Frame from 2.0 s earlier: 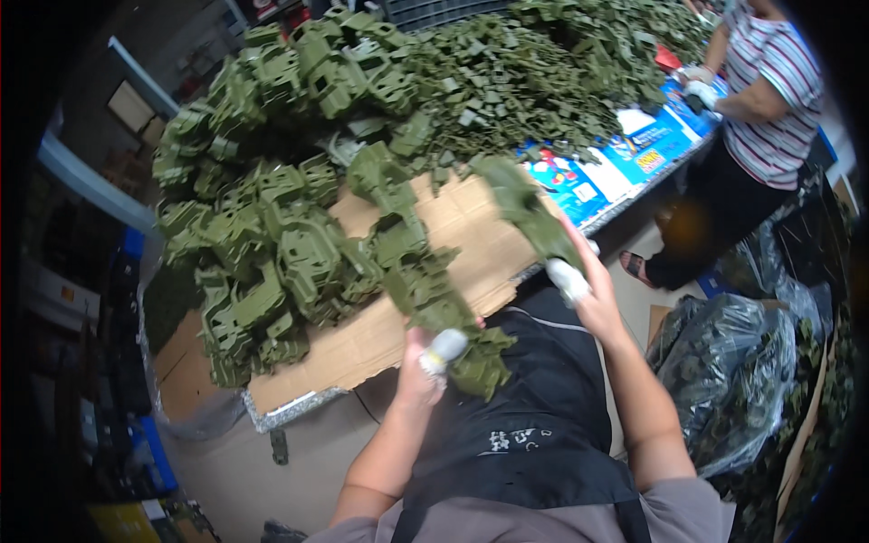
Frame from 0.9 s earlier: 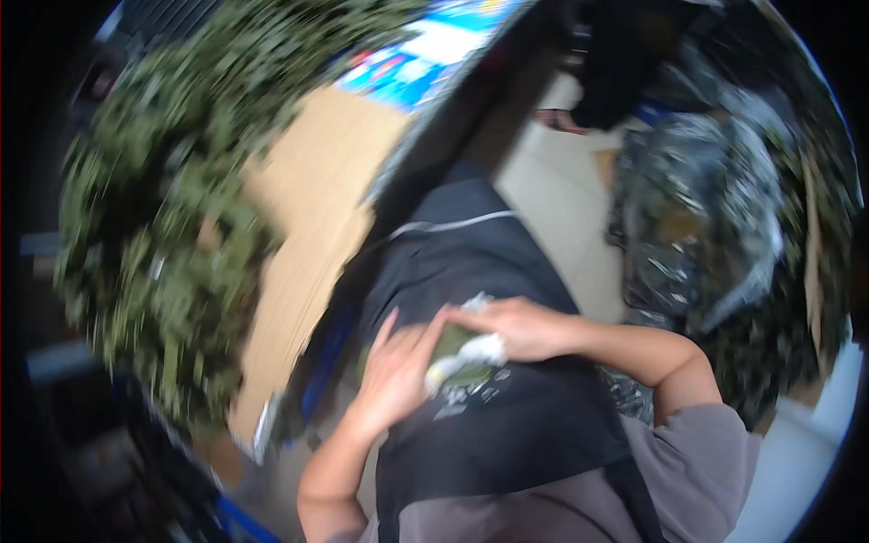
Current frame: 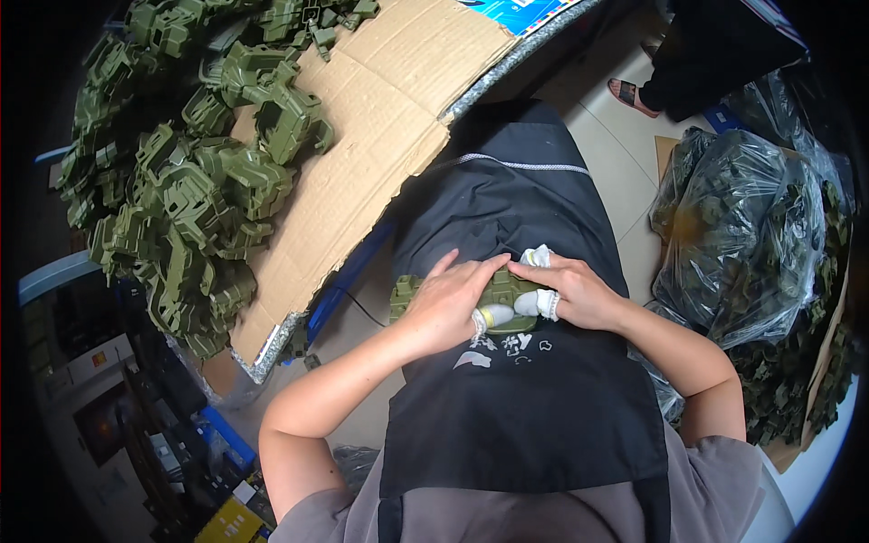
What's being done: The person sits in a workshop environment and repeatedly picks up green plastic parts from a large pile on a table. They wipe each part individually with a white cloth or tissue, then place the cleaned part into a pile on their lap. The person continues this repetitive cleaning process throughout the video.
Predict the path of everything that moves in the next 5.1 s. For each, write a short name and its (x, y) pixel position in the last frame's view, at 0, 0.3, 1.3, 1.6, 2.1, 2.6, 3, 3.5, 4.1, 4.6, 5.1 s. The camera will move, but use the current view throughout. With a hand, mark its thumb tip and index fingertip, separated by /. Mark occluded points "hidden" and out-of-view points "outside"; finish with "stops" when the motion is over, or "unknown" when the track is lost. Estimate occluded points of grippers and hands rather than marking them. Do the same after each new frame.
green plastic toy body half: (482, 310) (480, 305) (493, 310) (494, 274) (478, 289) (493, 283) (480, 241) (510, 227) (519, 191) (515, 142) hidden
green plastic toy body half: (492, 293) (489, 287) (501, 292) (489, 255) (471, 275) (484, 269) (488, 226) (507, 207) (517, 161) (511, 110) hidden
left hand: (485, 312)/(503, 257) (478, 309)/(502, 255) (489, 319)/(504, 260) (453, 305)/(430, 237) (476, 311)/(458, 257) (478, 306)/(461, 255) (469, 279)/(401, 172) (500, 248)/(487, 181) (468, 257)/(407, 133) (461, 186)/(364, 109) (365, 64)/(349, 54)
right hand: (534, 300)/(511, 263) (542, 299)/(522, 267) (534, 306)/(511, 268) (560, 263)/(536, 220) (487, 278)/(447, 228) (500, 276)/(440, 238) (510, 228)/(495, 136) (539, 251)/(518, 146) (594, 220)/(594, 127) (601, 168)/(589, 88) unknown

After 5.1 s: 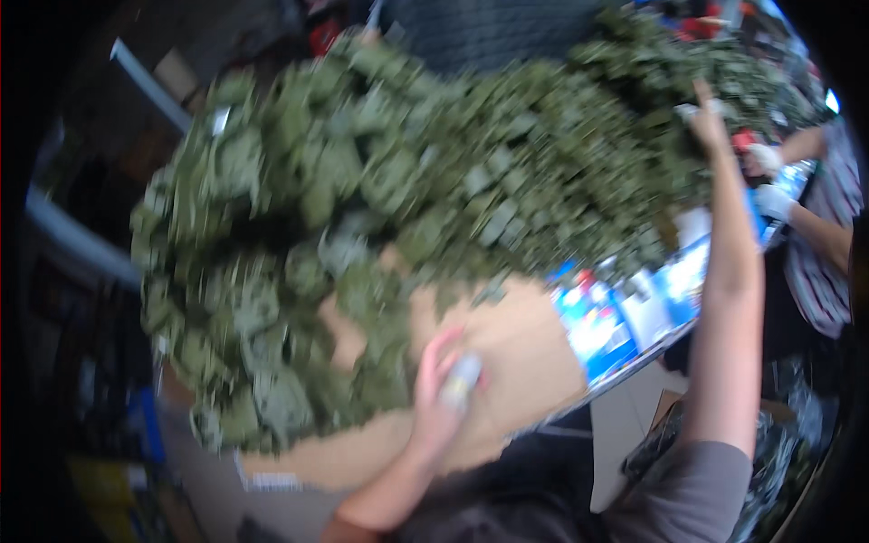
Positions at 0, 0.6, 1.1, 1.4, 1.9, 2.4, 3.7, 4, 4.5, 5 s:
green plastic toy body half: (376, 326) (376, 326) (376, 326) (376, 326) (401, 313) (424, 407) (435, 476) (447, 497) (473, 505) (475, 502)
green plastic toy body half: (373, 310) (373, 310) (373, 310) (373, 310) (397, 297) (437, 403) (468, 379) stops
small green plastic insert: hidden hidden hidden hidden hidden hidden (459, 456) (481, 470) (509, 479) hidden
left hand: (472, 364)/(460, 331) (477, 405)/(482, 379) (462, 483)/(463, 489) (390, 470)/(389, 471) (407, 383)/(403, 365) (455, 463)/(379, 402) (435, 487)/(445, 437) (457, 517)/(464, 463) (486, 516)/(500, 476) (465, 491)/(496, 487)
right hand: (685, 107)/(694, 77) (483, 471)/(478, 445) (526, 501)/(526, 509) (579, 503)/(565, 496) (515, 474)/(523, 428) (460, 465)/(484, 399) (499, 474)/(476, 459) (513, 493)/(487, 483) (532, 495)/(512, 481) (390, 300)/(378, 289)

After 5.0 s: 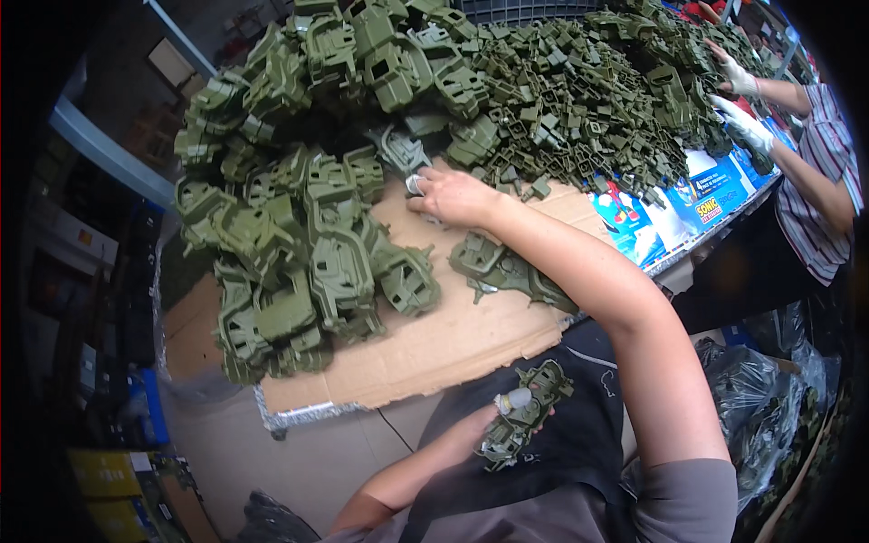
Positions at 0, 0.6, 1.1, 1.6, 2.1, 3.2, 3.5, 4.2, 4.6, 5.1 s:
green plastic toy body half: (525, 414) (519, 421) (524, 426) (528, 431) (526, 432) (481, 380) (474, 392) (511, 471) (506, 467) (510, 444)
green plastic toy body half: (509, 271) (509, 271) (509, 271) (509, 271) (509, 271) (486, 355) (471, 364) (512, 459) (512, 457) (510, 432)
small green plastic insert: (418, 198) (513, 209) (542, 477) (538, 457) (530, 456) hidden hidden hidden hidden hidden
left hand: (517, 399)/(543, 399) (512, 403)/(537, 398) (518, 399)/(538, 398) (528, 404)/(538, 396) (528, 407)/(537, 398) (495, 386)/(450, 339) (475, 386)/(463, 351) (496, 475)/(530, 428) (493, 471)/(530, 431) (478, 462)/(474, 414)
right hand: (433, 210)/(419, 203) (537, 217)/(508, 202) (561, 492)/(552, 478) (551, 469)/(546, 456) (552, 468)/(534, 461) (520, 424)/(545, 374) (523, 443)/(529, 386) (543, 472)/(533, 436) (543, 471)/(529, 439) (545, 443)/(547, 391)

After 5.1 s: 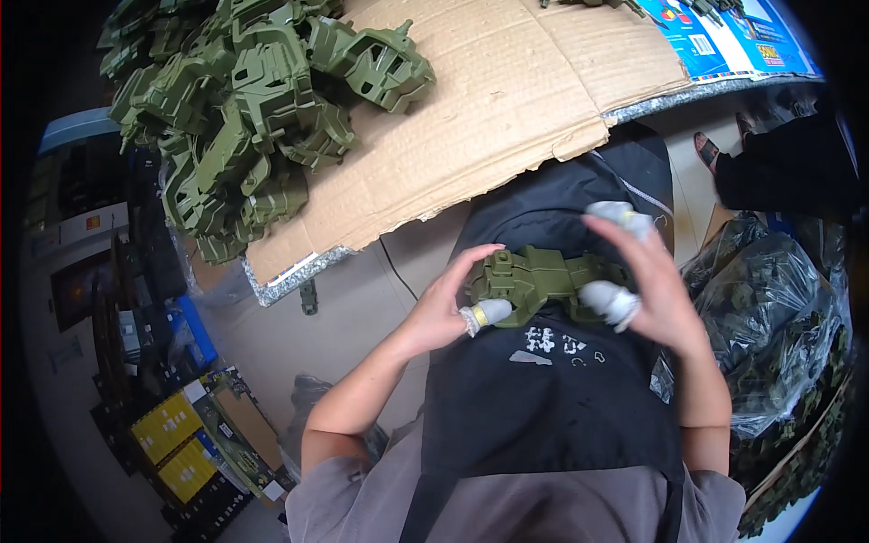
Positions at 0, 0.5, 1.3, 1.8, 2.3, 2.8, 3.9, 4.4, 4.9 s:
green plastic toy body half: (546, 292) (541, 301) (638, 292) (747, 113) hidden hidden hidden hidden hidden
green plastic toy body half: (546, 274) (536, 284) (640, 265) (744, 92) hidden hidden hidden hidden hidden
green plastic toy body half: hidden hidden hidden hidden hidden hidden hidden (590, 140) (347, 164)
green plastic toy body half: hidden hidden hidden hidden hidden hidden hidden (612, 132) (635, 14)
left hand: (504, 315)/(499, 248) (509, 314)/(515, 261) (574, 318)/(575, 199) (591, 234)/(488, 64) (571, 168)/(577, 144) (555, 166)/(490, 75) (372, 215)/(245, 193) (596, 226)/(501, 117) (385, 218)/(352, 147)
right hand: (592, 294)/(597, 218) (557, 296)/(513, 246) (663, 318)/(694, 232) (793, 180)/(823, 138) unknown

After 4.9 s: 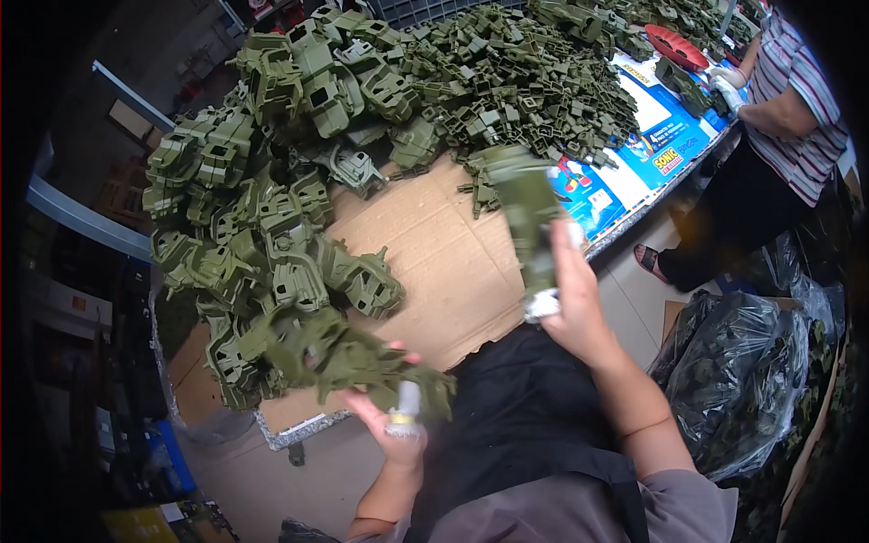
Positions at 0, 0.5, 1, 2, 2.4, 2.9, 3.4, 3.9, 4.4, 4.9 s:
green plastic toy body half: (356, 361) (463, 399) (484, 420) (487, 430) (484, 407) (501, 414) (508, 419) (506, 413) (426, 411) (486, 359)
green plastic toy body half: (527, 224) (469, 249) (469, 249) (469, 249) (469, 249) (469, 249) (469, 249) (469, 249) (480, 263) (512, 325)
small green plastic insert: hidden (510, 195) (634, 356) (519, 402) hidden hidden hidden hidden hidden hidden
small green plastic insert: hidden hidden hidden hidden hidden (528, 429) (517, 446) (516, 440) hidden hidden
left hand: (382, 394)/(357, 349) (452, 391)/(467, 355) (479, 394)/(500, 385) (504, 423)/(514, 398) (488, 395)/(501, 366) (487, 391)/(509, 387) (505, 393)/(510, 376) (505, 394)/(507, 381) (416, 433)/(406, 347) (476, 378)/(485, 317)
right hand: (520, 291)/(540, 208) (526, 201)/(512, 188) (633, 368)/(637, 357) (540, 415)/(524, 406) (547, 328)/(532, 306) (560, 445)/(549, 431) (542, 453)/(532, 448) (541, 448)/(521, 441) (526, 291)/(498, 260) (546, 374)/(550, 330)

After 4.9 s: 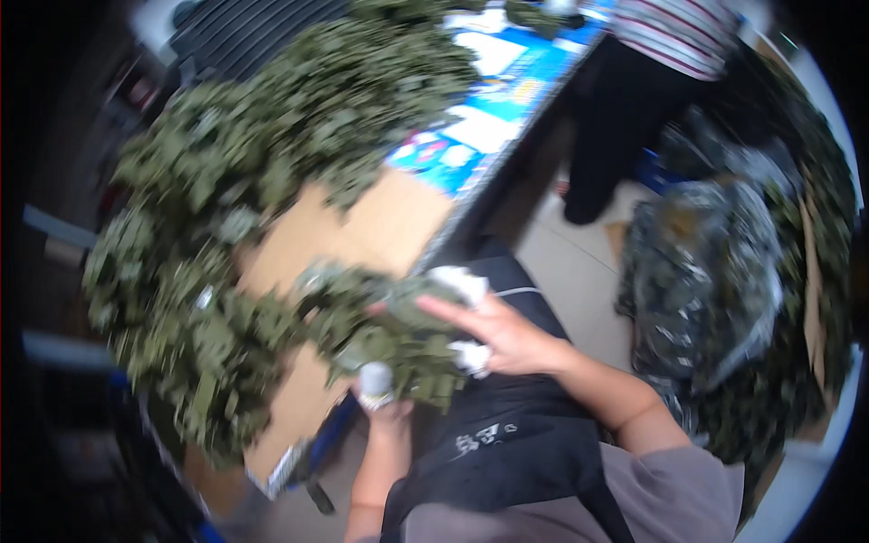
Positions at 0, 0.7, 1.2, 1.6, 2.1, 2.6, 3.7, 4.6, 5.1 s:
green plastic toy body half: (380, 350) (364, 345) (439, 357) (469, 424) (473, 407) (474, 390) (482, 401) (522, 84) hidden
green plastic toy body half: (387, 310) (360, 328) (436, 341) (474, 411) (467, 394) (490, 376) (489, 383) (522, 70) hidden
left hand: (369, 371)/(370, 312) (391, 353)/(353, 319) (392, 446)/(263, 424) (465, 426)/(481, 378) (468, 432)/(438, 351) (441, 427)/(420, 383) (483, 414)/(457, 341) (424, 329)/(335, 283) (339, 313)/(301, 280)
right hand: (452, 343)/(424, 300) (441, 389)/(416, 346) (501, 367)/(481, 312) (522, 408)/(488, 381) (524, 395)/(497, 363) (446, 418)/(407, 385) (512, 411)/(467, 348) (576, 106)/(579, 66) (467, 155)/(465, 119)

